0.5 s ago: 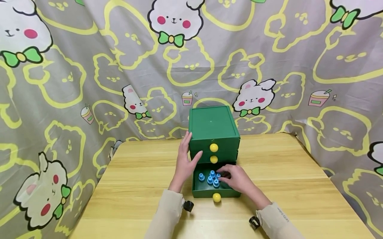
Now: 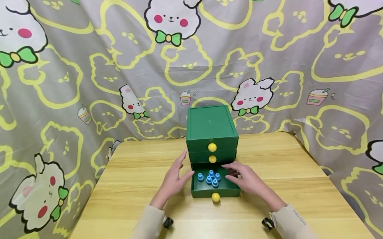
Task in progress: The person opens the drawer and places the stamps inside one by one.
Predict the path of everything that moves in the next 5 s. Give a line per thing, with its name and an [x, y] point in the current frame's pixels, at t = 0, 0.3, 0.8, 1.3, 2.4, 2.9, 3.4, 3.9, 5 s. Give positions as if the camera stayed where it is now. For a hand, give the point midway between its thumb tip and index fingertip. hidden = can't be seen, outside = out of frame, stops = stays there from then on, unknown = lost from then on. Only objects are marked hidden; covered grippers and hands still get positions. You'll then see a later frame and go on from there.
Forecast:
green bottom drawer with yellow knob: [215, 182] [215, 182] [215, 182] [215, 182] [212, 181] [212, 174] [213, 171] [213, 169] [212, 167]
left hand: [189, 161] [172, 171] [148, 166] [141, 163] [194, 137] stops
right hand: [225, 173] [243, 168] [271, 154] [272, 151] [210, 200] [211, 186] [211, 180] [211, 176] [211, 171]

